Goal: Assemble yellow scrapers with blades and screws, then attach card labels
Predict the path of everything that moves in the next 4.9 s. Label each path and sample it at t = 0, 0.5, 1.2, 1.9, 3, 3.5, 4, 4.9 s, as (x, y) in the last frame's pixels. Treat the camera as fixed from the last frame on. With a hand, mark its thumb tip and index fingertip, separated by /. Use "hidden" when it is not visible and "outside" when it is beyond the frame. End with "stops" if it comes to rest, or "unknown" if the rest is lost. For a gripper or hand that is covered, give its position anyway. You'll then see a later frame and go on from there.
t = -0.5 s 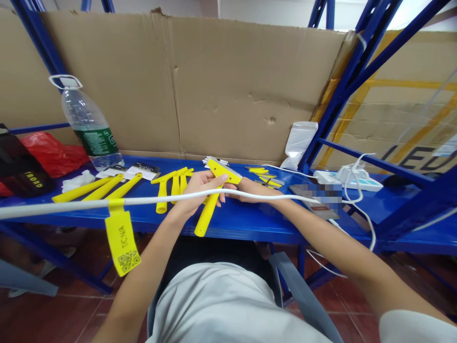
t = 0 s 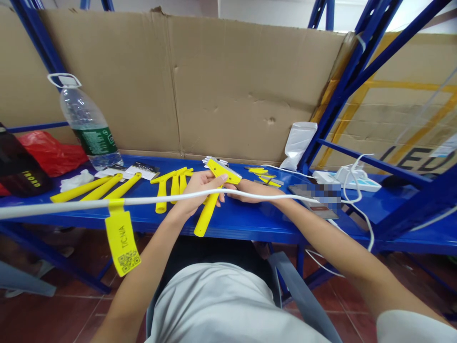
yellow scraper with blade: (214, 193) (213, 192) (212, 190) (214, 193) (213, 193) (206, 191) (196, 184) (198, 187)
left hand: (235, 177)/(229, 182) (232, 176)/(228, 180) (230, 171)/(227, 173) (234, 174)/(227, 179) (235, 176)/(227, 180) (223, 169)/(219, 174) (211, 162)/(207, 168) (217, 167)/(211, 172)

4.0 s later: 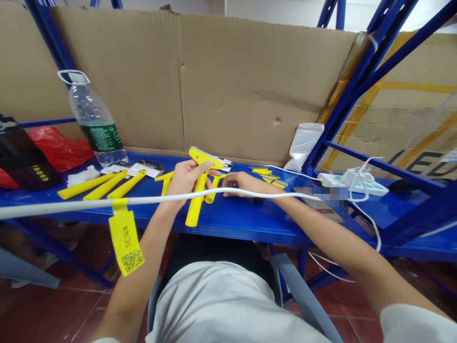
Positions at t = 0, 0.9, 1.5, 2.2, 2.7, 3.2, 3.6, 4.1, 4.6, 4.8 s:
yellow scraper with blade: (201, 183) (203, 186) (202, 186) (205, 192) (210, 203) (210, 205) (210, 205) (210, 200) stops
left hand: (216, 162)/(211, 168) (222, 167)/(216, 171) (223, 168)/(217, 171) (226, 174)/(222, 181) (235, 191)/(232, 198) (233, 192)/(230, 202) (233, 192)/(231, 204) (235, 186)/(228, 195) (236, 186)/(225, 192) (237, 185)/(226, 187)
right hand: (223, 195)/(223, 194) (233, 196)/(234, 197) (232, 195)/(233, 198) (229, 163)/(231, 167) (221, 175)/(225, 177) (218, 179)/(224, 179) (218, 179)/(225, 172) (220, 178)/(221, 180) (222, 179)/(230, 182) (222, 177)/(230, 179)

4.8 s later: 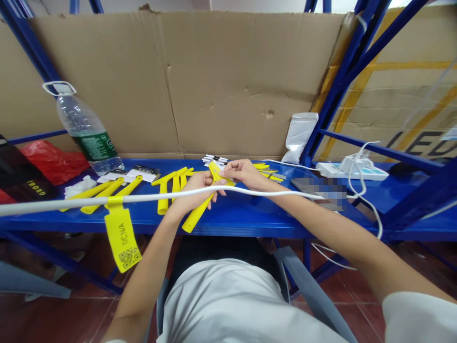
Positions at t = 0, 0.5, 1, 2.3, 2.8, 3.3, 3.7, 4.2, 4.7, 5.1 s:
yellow scraper with blade: (207, 196) (218, 175) (217, 175) (216, 175) (199, 170) (198, 171) (199, 172) (203, 172) stops
left hand: (233, 183)/(223, 185) (219, 184)/(233, 168) (217, 186)/(230, 174) (222, 178)/(230, 162) (201, 166)/(201, 142) (199, 166)/(203, 144) (200, 169)/(203, 148) (205, 170)/(204, 143) (208, 166)/(206, 144) (205, 164)/(205, 148)
right hand: (217, 175)/(226, 177) (223, 165)/(230, 168) (223, 165)/(231, 168) (231, 150)/(226, 158) (223, 189)/(217, 188) (223, 190)/(219, 193) (223, 191)/(219, 194) (224, 193)/(222, 195) stops

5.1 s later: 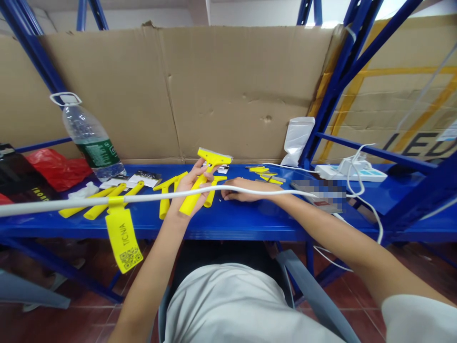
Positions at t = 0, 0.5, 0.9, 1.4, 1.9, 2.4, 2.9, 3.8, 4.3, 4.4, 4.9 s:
left hand: (206, 169)/(205, 154) (206, 169)/(207, 154) (207, 168)/(206, 153) (206, 168)/(206, 154) (207, 168)/(204, 155) (216, 171)/(212, 159) stops
right hand: (226, 198)/(225, 201) (224, 185)/(223, 189) (223, 183)/(223, 184) (229, 163)/(228, 166) (233, 155)/(234, 160) (229, 162)/(229, 166) (228, 164)/(229, 166) (227, 163)/(229, 165) (226, 164)/(230, 165) (225, 164)/(230, 162) (226, 163)/(228, 160)

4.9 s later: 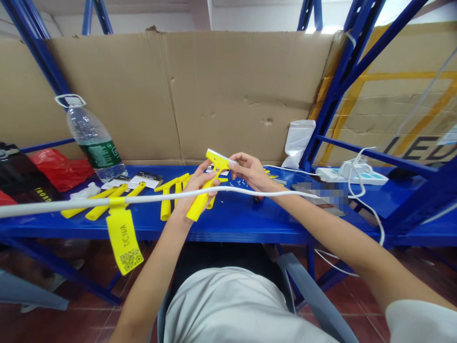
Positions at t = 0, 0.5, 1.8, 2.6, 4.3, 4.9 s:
right hand: (227, 165)/(230, 162) (235, 152)/(233, 161) (225, 201)/(226, 204) (229, 200)/(228, 202) (224, 194)/(223, 196) (229, 167)/(229, 167)

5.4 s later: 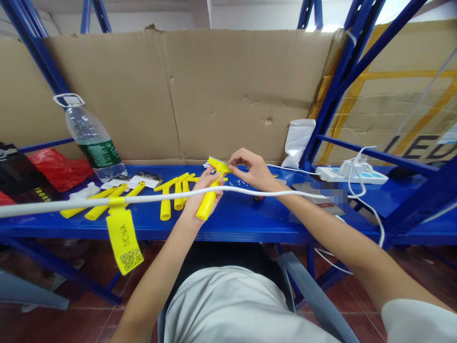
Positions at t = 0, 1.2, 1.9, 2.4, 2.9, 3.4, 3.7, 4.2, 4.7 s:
yellow scraper with blade: (214, 186) (224, 190) (224, 190) (224, 190) (224, 190) (225, 190) (225, 190) (225, 190) (220, 186)
left hand: (220, 175)/(215, 163) (232, 181)/(226, 168) (232, 181)/(226, 168) (232, 181)/(226, 168) (231, 181)/(226, 168) (232, 181)/(225, 168) (232, 180)/(225, 167) (233, 181)/(227, 167) (224, 176)/(218, 163)

